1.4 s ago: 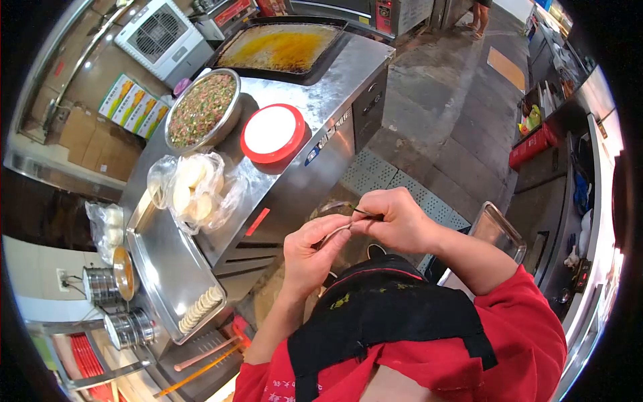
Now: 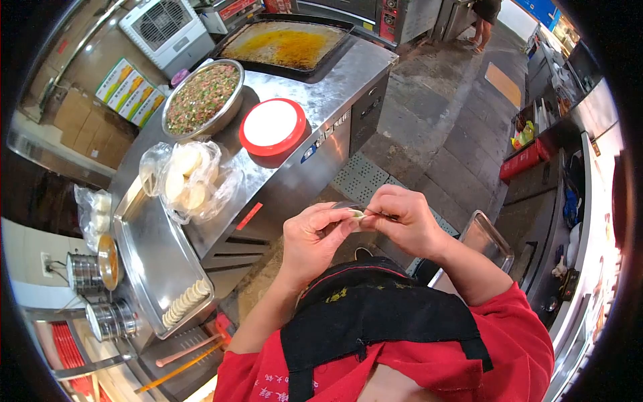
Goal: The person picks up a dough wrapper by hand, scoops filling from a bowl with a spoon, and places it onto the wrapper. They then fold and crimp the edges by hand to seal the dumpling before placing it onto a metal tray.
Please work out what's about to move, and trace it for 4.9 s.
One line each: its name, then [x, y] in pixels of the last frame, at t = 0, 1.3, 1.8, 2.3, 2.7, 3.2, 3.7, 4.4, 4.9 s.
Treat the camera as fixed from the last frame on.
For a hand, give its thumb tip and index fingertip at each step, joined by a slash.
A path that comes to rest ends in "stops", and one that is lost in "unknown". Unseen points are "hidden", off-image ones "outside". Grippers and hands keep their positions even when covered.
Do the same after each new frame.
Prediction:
metal spoon: [366, 209] [380, 209] [368, 210] [365, 211] [370, 206] [366, 204] [363, 194] [349, 201] [364, 160]
crimped white dumpling: [351, 216] [370, 215] [373, 214] [371, 213] [376, 213] [376, 220] [370, 212] [354, 218] [331, 202]
left hand: [351, 225]/[351, 215] [362, 229]/[361, 218] [366, 226]/[367, 215] [365, 226]/[369, 216] [362, 220]/[368, 209] [358, 217]/[365, 206] [355, 207]/[355, 197] [348, 214]/[350, 205] [335, 208]/[333, 184]
right hand: [369, 222]/[370, 217] [382, 222]/[384, 218] [379, 222]/[380, 217] [377, 222]/[377, 215] [378, 219]/[380, 210] [378, 215]/[378, 208] [373, 208]/[374, 203] [364, 210]/[363, 206] [355, 184]/[356, 178]

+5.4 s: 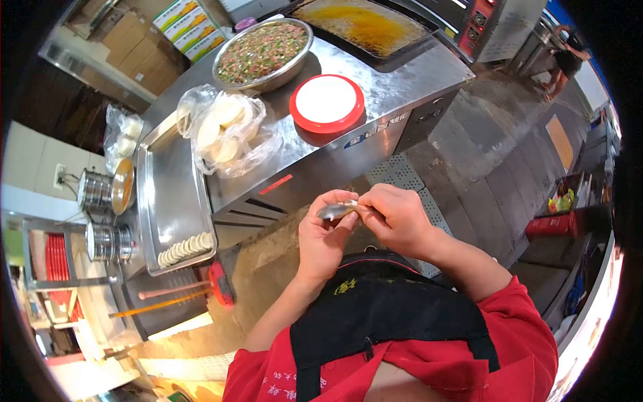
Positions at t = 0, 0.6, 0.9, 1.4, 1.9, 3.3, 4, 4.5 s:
metal spoon: [348, 208] [304, 225] [267, 181] [186, 201] [191, 192] [205, 138] [211, 105] [233, 63]
crimped white dumpling: [349, 207] [304, 218] [243, 209] [180, 229] hidden [158, 258] stops
round dough wrapper: hidden hidden hidden hidden hidden [199, 135] [208, 117] [227, 108]
left hand: [355, 215]/[348, 195] [319, 226]/[312, 201] [256, 214]/[242, 196] [182, 229]/[181, 223] [152, 256]/[152, 252] [220, 187]/[216, 178] [200, 120]/[215, 114] [217, 103]/[230, 102]
right hand: [362, 213]/[365, 208] [315, 221]/[312, 211] [266, 196]/[270, 191] [188, 213]/[191, 206] [191, 202]/[196, 200] [211, 131]/[208, 131] [216, 104]/[215, 101] [243, 64]/[244, 64]

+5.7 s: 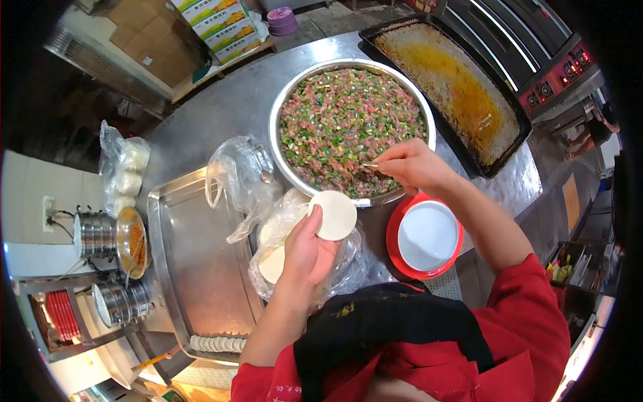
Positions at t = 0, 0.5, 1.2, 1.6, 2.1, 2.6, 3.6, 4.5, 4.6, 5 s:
metal spoon: [369, 166] [365, 203] [381, 178] [378, 173] [394, 155] [369, 196] [443, 234] [410, 252] [397, 259] [362, 283]
round dough wrapper: [333, 215] [349, 201] [355, 192] [356, 193] [359, 190] [356, 197] [365, 225] [370, 266] [367, 270] [358, 288]
left hand: [313, 206]/[331, 196] [319, 192]/[348, 179] [326, 187]/[349, 173] [327, 183]/[352, 169] [330, 179]/[353, 168] [326, 184]/[353, 175] [334, 216]/[361, 205] [344, 255]/[369, 245] [341, 257]/[365, 246] [314, 262]/[357, 260]
right hand: [378, 169]/[376, 175] [394, 227]/[379, 211] [407, 204]/[397, 189] [403, 190]/[395, 178] [409, 176]/[401, 164] [396, 215]/[386, 203] [445, 252]/[444, 240] [428, 266]/[423, 258] [422, 265]/[416, 257] [390, 282]/[382, 277]

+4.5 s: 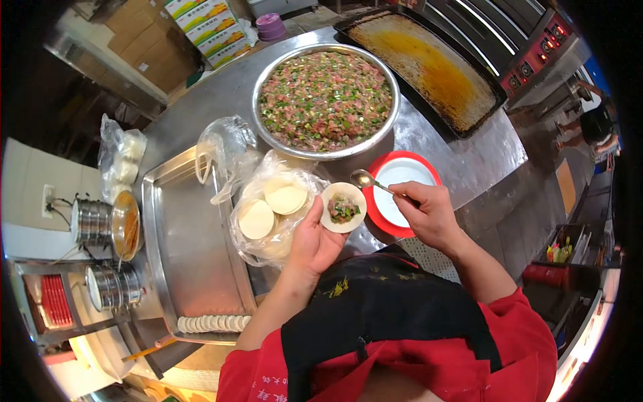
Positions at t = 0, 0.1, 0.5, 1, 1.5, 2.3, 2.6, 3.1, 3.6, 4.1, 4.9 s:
metal spoon: [377, 185] [363, 188] [327, 209] [347, 182] [325, 219] [339, 183] [360, 187] [355, 187] [358, 192] [356, 199] [358, 201]
round dough wrapper: [342, 208] [339, 212] [330, 227] [327, 236] [316, 202] [322, 219] [328, 212] [331, 215] [336, 211] [337, 210] [343, 213]
left hand: [315, 197]/[338, 186] [312, 198]/[335, 188] [284, 201]/[326, 199] [284, 207]/[330, 209] [285, 195]/[312, 182] [331, 224]/[332, 208] [327, 218]/[330, 203] [342, 222]/[339, 206] [339, 219]/[339, 206] [337, 219]/[335, 209] [342, 223]/[341, 212]
right hand: [398, 198]/[392, 191] [389, 192]/[381, 185] [355, 205]/[347, 202] [372, 180]/[366, 179] [337, 223]/[336, 214] [337, 207]/[342, 205] [356, 224]/[356, 212] [348, 212]/[359, 206] [350, 217]/[360, 207] stops

